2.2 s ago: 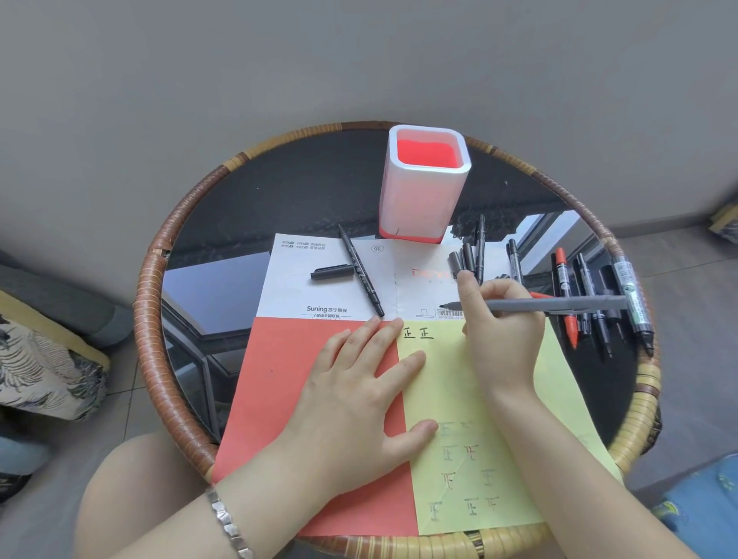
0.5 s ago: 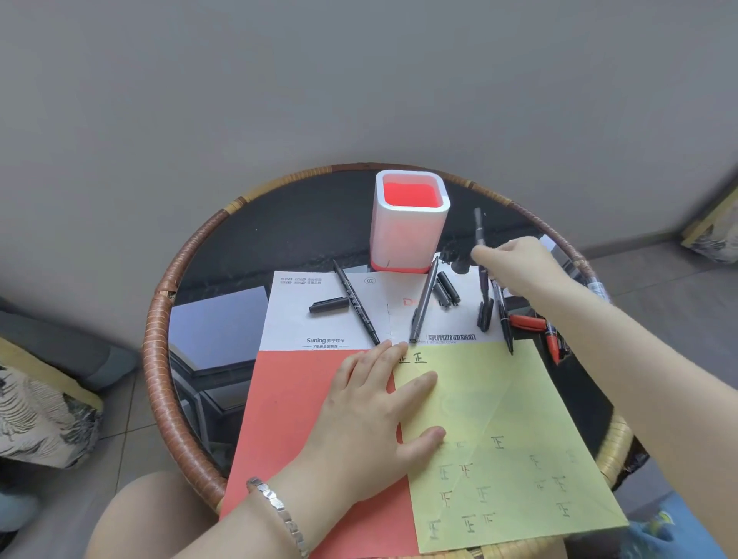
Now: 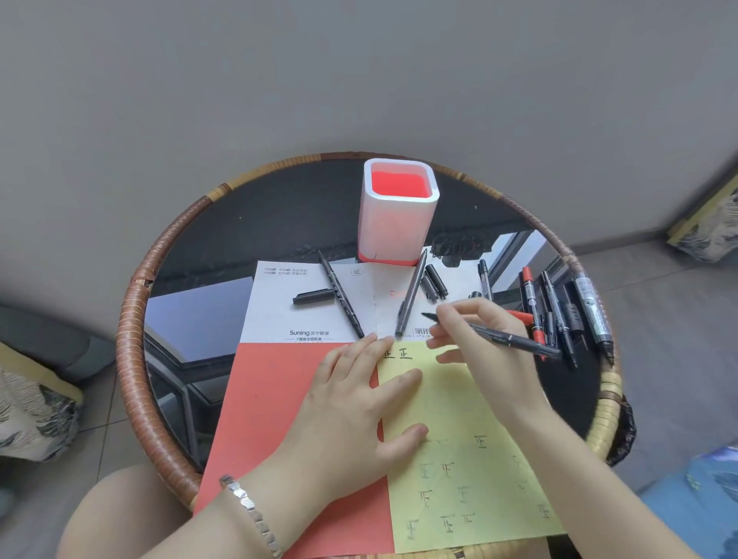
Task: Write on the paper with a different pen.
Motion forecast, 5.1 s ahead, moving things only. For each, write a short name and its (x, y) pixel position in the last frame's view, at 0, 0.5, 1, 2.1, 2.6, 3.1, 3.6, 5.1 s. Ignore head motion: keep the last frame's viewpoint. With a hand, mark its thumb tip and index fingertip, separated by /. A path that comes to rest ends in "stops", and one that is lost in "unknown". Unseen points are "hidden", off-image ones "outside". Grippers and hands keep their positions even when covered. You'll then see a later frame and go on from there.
thin black marker pen: (494, 335) (489, 331) (482, 330) (485, 331) (488, 330) (504, 324) (455, 294) (451, 293)
thin black marker pen: (485, 282) (485, 282) (485, 282) (485, 282) (485, 282) (485, 282) hidden (506, 324)
right hand: (436, 304)/(434, 318) (441, 321)/(456, 346) (434, 321)/(448, 347) (435, 325)/(453, 348) (440, 329)/(458, 349) (452, 294)/(460, 302) (481, 286)/(449, 265) (474, 295)/(450, 309)

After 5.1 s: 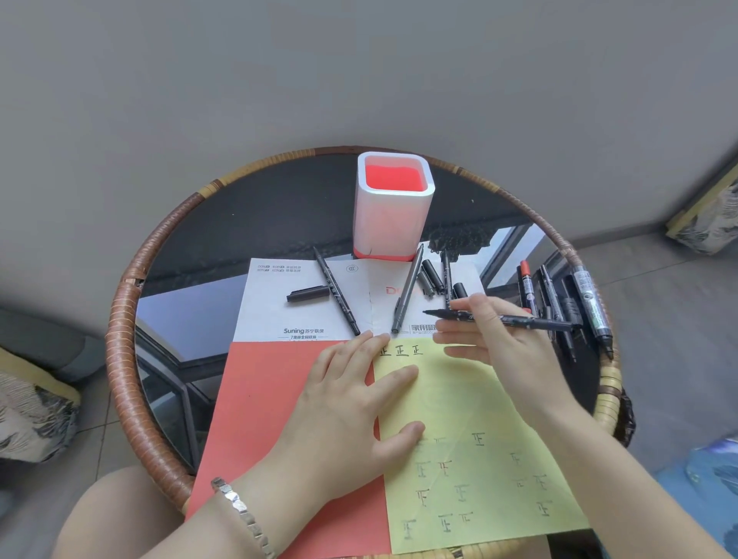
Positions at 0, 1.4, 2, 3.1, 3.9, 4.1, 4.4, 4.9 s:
thin black marker pen: (503, 320) (497, 325) (500, 326) (503, 327) (550, 335) (543, 289) (495, 285) (477, 290)
left hand: (420, 426)/(414, 382) (421, 427)/(414, 379) (421, 427)/(414, 379) (420, 426)/(413, 380) (451, 420)/(441, 382) (453, 421)/(447, 381) stops
right hand: (471, 290)/(446, 306) (450, 323)/(465, 343) (449, 325)/(469, 345) (454, 328)/(476, 346) (475, 287)/(480, 303) (510, 263)/(493, 248) (513, 298)/(474, 264) (541, 275)/(534, 269)

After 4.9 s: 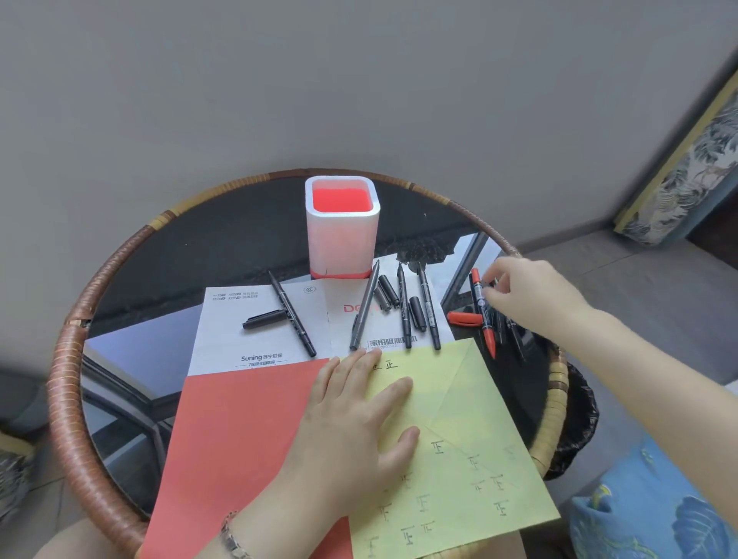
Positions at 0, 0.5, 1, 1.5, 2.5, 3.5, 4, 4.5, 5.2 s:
red marker pen: (482, 312) (495, 288) (491, 319) (468, 330) (467, 332) (463, 333) (480, 333) (497, 307) (430, 293)
right hand: (488, 282)/(482, 276) (490, 267)/(488, 281) (446, 291)/(429, 302) (418, 327)/(430, 352) (421, 329)/(428, 352) (420, 332)/(433, 356) (433, 323)/(445, 349) (474, 286)/(477, 277) (506, 279)/(499, 266)

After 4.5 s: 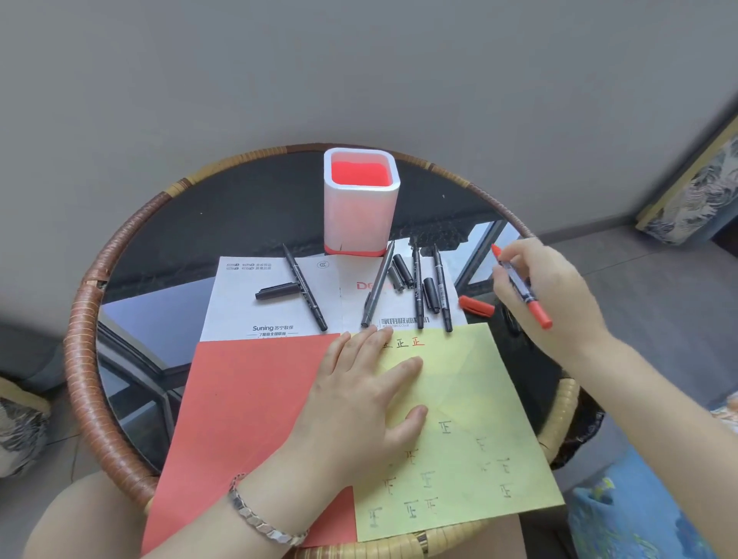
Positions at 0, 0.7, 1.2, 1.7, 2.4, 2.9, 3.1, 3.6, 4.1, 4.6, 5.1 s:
red marker pen: (521, 287) (454, 270) stops
thin black marker pen: (522, 303) (522, 303) (529, 281) (520, 283) (499, 287) (517, 319) (507, 301) (496, 309) stops
right hand: (493, 270)/(497, 260) (526, 265)/(520, 252) (521, 265)/(524, 259) (505, 260)/(488, 262) (485, 266)/(453, 272) (443, 292)/(444, 307) (437, 293)/(459, 323) (439, 305)/(449, 333) (445, 308)/(453, 330) (446, 314)/(454, 332) (441, 314)/(451, 334)

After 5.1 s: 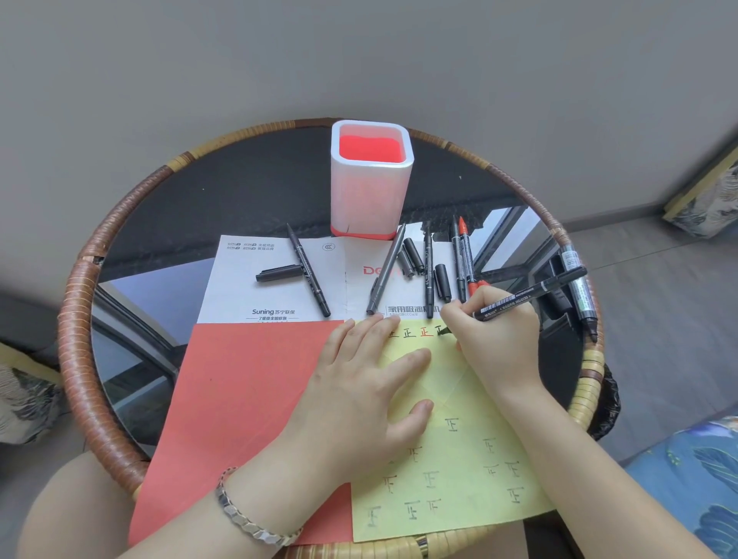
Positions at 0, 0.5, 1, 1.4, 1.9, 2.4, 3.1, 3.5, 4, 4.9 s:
thin black marker pen: (515, 300) (536, 300) (596, 324) (599, 283) (566, 299) stops
thick whiteboard marker: (580, 293) (580, 293) (580, 293) (580, 293) (580, 293) (596, 267) (539, 294) (528, 300) (531, 299) (541, 301)
left hand: (426, 404)/(422, 366) (425, 404)/(421, 367) (447, 401)/(437, 368) (447, 397)/(441, 365) (448, 401)/(441, 368) (465, 397)/(462, 347) (451, 402)/(444, 370) stops
right hand: (452, 304)/(463, 325) (464, 302)/(478, 326) (466, 267)/(480, 289) (554, 291)/(541, 263) (592, 270)/(586, 259) (588, 265)/(576, 267) (464, 278)/(484, 302) (471, 293)/(487, 318) (471, 294)/(487, 318) (483, 303)/(497, 326)

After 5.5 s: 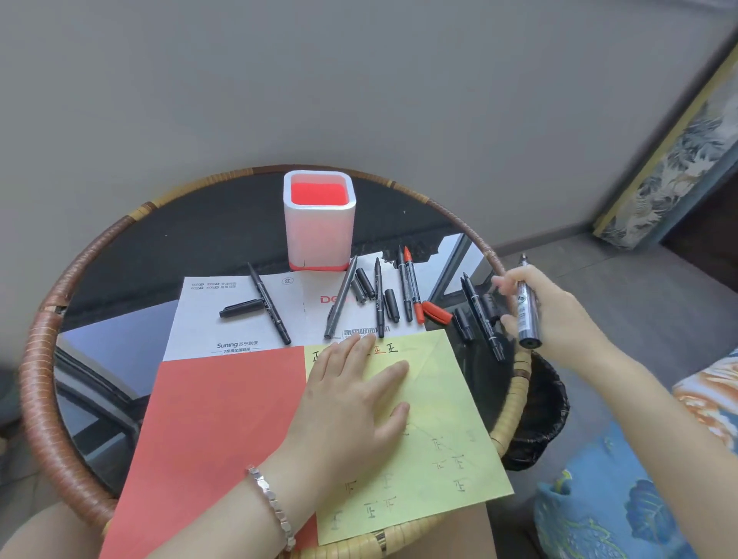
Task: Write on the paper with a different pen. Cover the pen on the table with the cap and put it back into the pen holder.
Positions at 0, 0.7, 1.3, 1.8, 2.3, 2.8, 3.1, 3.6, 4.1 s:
thick whiteboard marker: (527, 304) (481, 327) (513, 301) (463, 323) (475, 303) (427, 311) (511, 274) (573, 348) hidden
black whiteboard marker cap: hidden (437, 314) (360, 325) (378, 346) (390, 322) (367, 311) (486, 255) (573, 333) hidden
left hand: (408, 402)/(412, 352) (432, 316)/(415, 285) (366, 322)/(369, 312) (385, 348)/(397, 336) (410, 325)/(407, 324) (387, 298)/(378, 319) (474, 283)/(465, 284) (454, 317)/(460, 321) (422, 323)/(432, 319)
right hand: (497, 319)/(497, 295) (420, 348)/(448, 314) (493, 263)/(458, 292) (437, 301)/(434, 332) (437, 278)/(452, 324) (422, 311)/(416, 275) (495, 286)/(498, 276) (600, 313)/(609, 300) (481, 319)/(479, 292)

